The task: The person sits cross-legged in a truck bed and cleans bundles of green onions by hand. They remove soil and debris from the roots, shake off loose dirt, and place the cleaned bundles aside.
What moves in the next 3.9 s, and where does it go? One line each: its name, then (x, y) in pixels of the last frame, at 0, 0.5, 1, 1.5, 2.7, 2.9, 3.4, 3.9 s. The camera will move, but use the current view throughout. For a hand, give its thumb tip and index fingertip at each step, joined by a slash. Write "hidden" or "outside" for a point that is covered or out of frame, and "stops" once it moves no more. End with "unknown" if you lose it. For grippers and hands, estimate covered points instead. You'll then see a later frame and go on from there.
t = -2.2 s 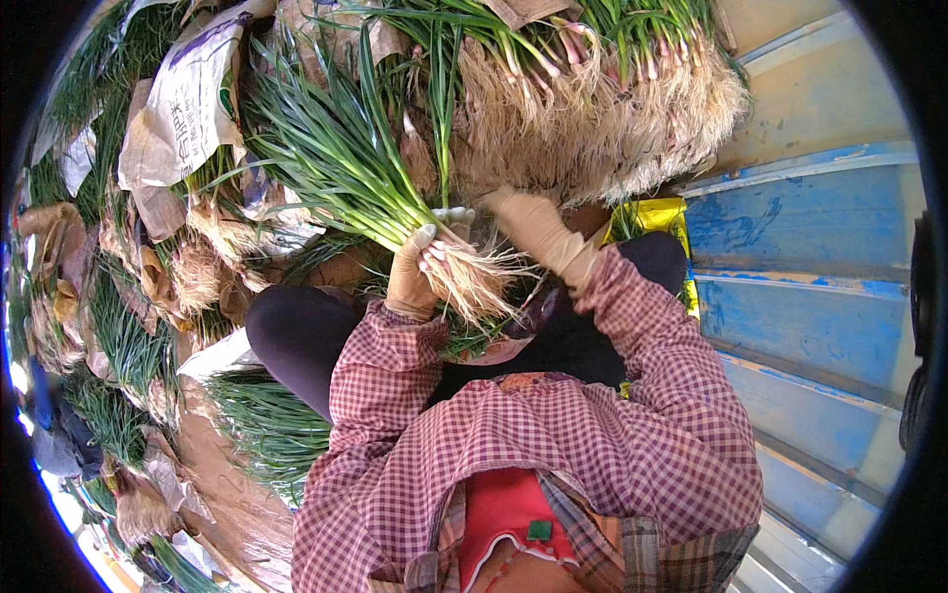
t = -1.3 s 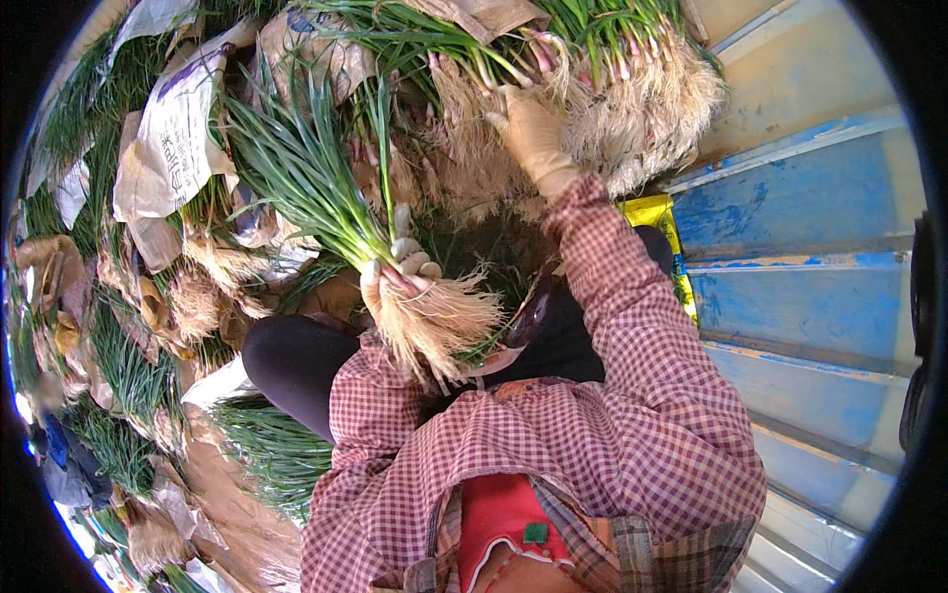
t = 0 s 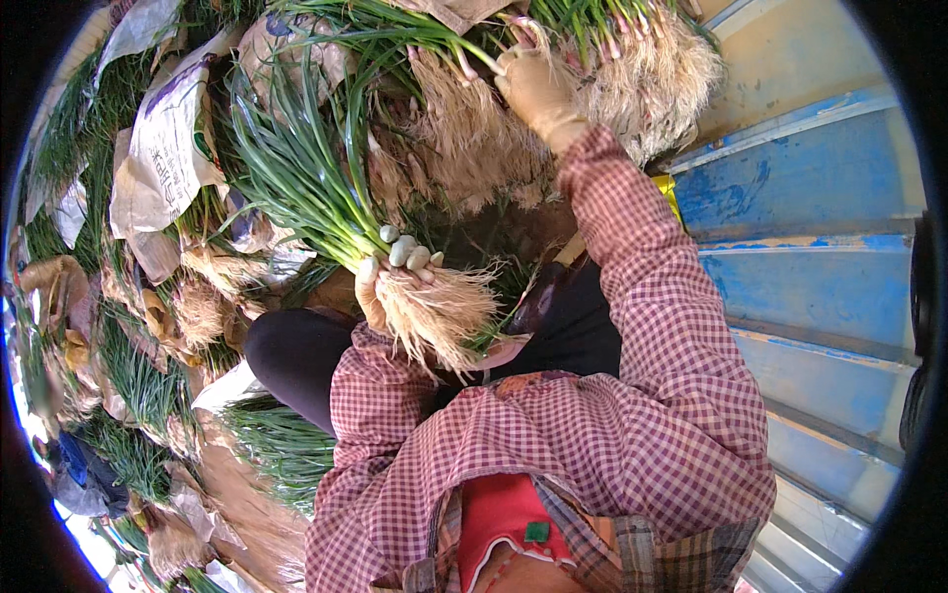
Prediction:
large bunch of green onions: (360, 242) (376, 241) (383, 245) (379, 257) (419, 206) (344, 169) (147, 435) (292, 557)
left hand: (366, 263)/(385, 236) (384, 252)/(403, 226) (396, 262)/(411, 243) (385, 286)/(397, 271) (440, 211)/(456, 193) (321, 160)/(353, 133) (158, 473)/(161, 457) (297, 544)/(290, 533)
right hand: (491, 87)/(501, 72) (458, 189)/(453, 187) (424, 196)/(419, 208) (465, 189)/(461, 187) (459, 286)/(493, 194) (505, 256)/(480, 268) (487, 255)/(476, 231) (490, 251)/(481, 240)

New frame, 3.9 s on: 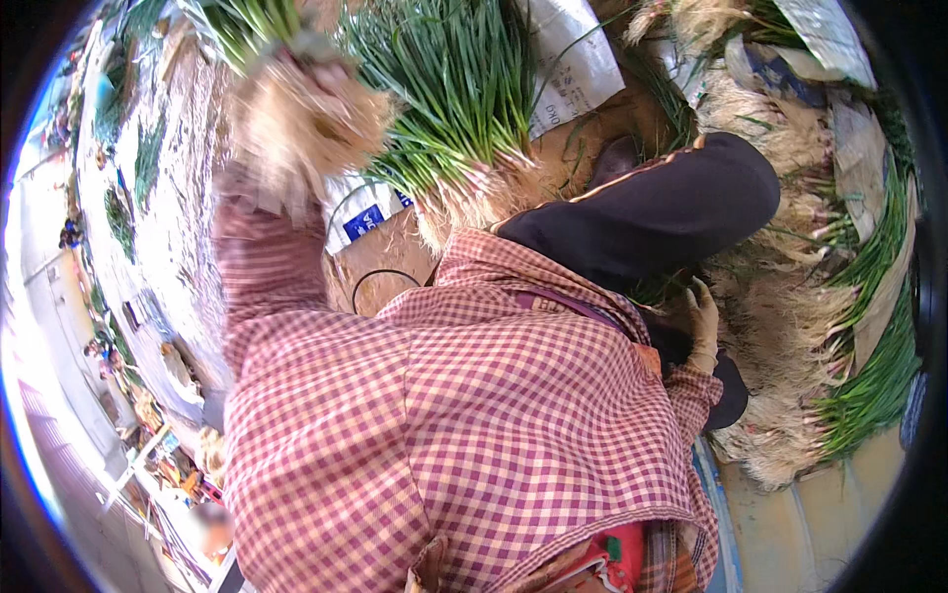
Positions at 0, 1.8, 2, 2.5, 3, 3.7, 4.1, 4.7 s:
tan woven sack: (881, 308) (898, 270) (902, 254) (909, 309) (904, 237) (868, 169) stops
loose armful of green onions with soiled roots: (859, 400) (859, 400) (859, 400) (859, 400) (853, 393) (873, 343) (873, 378) (862, 357)
left hand: (312, 57)/(331, 42) outside (782, 81)/(774, 65) (882, 282)/(859, 236) (869, 289)/(855, 262) (862, 174)/(835, 167) (870, 308)/(863, 294) (838, 233)/(835, 199)
right hand: (687, 290)/(691, 278) (866, 310)/(887, 304) (877, 319)/(884, 308) unknown

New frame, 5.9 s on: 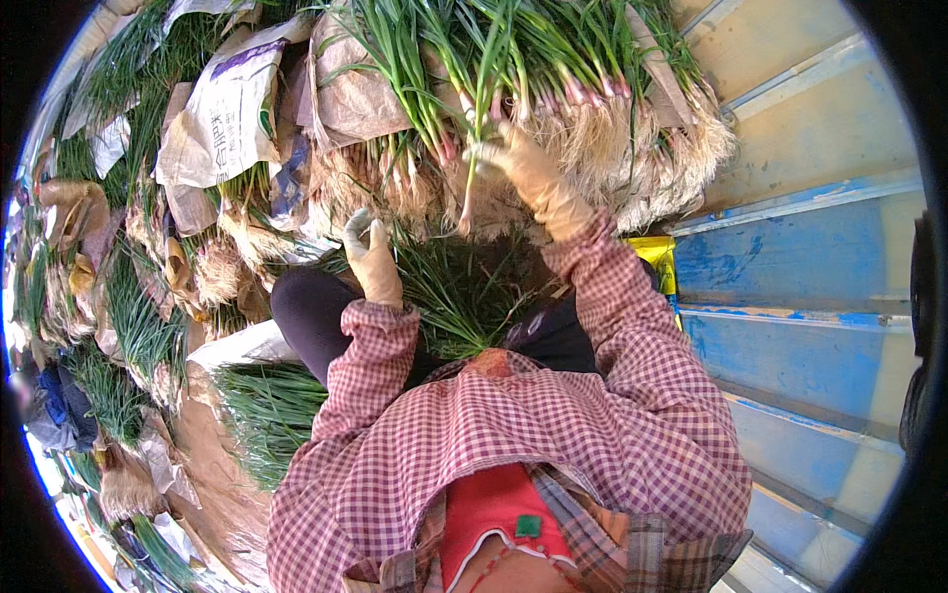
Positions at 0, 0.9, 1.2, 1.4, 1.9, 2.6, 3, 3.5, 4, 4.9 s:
small bunch of green onions: (476, 148) (422, 239) (254, 377) (109, 414) (395, 187) (402, 207) (302, 201) (398, 178) (406, 197) (416, 214)
left hand: (378, 220)/(366, 212) (424, 265)/(442, 270) (231, 360)/(253, 353) (121, 424)/(125, 422) (404, 176)/(420, 173) (399, 219)/(411, 230) (304, 212)/(329, 213) (414, 180)/(429, 179) (414, 206)/(431, 205) (420, 231)/(438, 232)
right hand: (474, 148)/(470, 130) (448, 221)/(458, 217) (446, 260)/(445, 243) (383, 199)/(381, 173) (436, 219)/(429, 204) (412, 208)/(419, 206) (442, 196)/(448, 187) (459, 216)/(455, 202) (431, 183)/(422, 183) (437, 187)/(424, 177)

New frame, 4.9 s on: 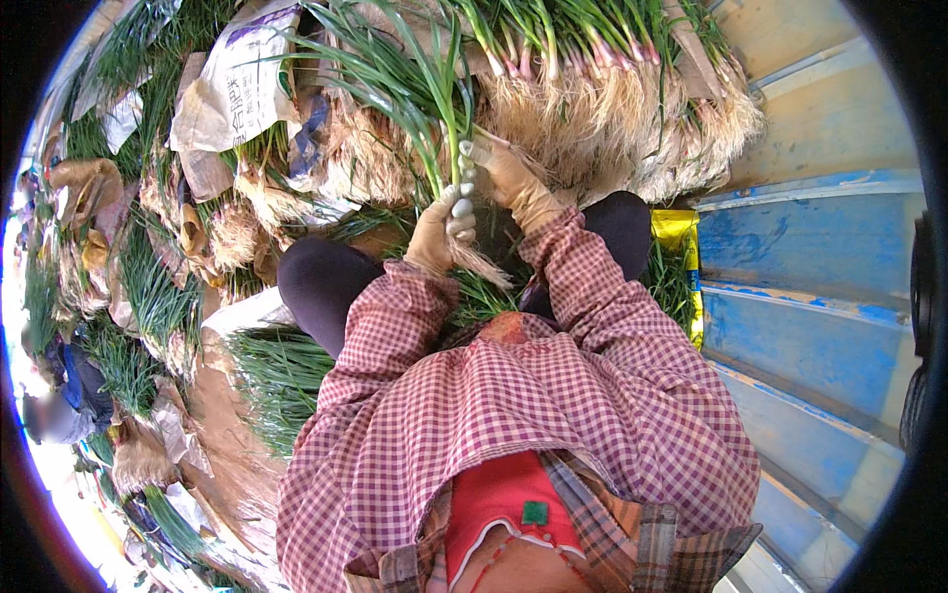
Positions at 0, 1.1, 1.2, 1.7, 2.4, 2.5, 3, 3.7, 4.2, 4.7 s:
small bunch of green onions: (443, 170) (435, 162) (429, 162) (385, 159) (447, 185) (434, 192) (451, 197) (360, 80) (435, 121) (429, 145)
left hand: (446, 188)/(466, 189) (450, 176)/(460, 171) (443, 175)/(455, 169) (389, 175)/(401, 173) (473, 212)/(466, 207) (461, 214)/(455, 210) (455, 229)/(465, 227) (362, 93)/(394, 74) (464, 125)/(478, 119) (468, 148)/(464, 148)
right hand: (464, 144)/(451, 134) (491, 173)/(495, 170) (483, 159)/(478, 162) (495, 220)/(502, 208) (459, 183)/(460, 174) (448, 184)/(446, 185) (463, 177)/(454, 177) (512, 69)/(525, 70) (488, 164)/(488, 137) (457, 124)/(461, 113)

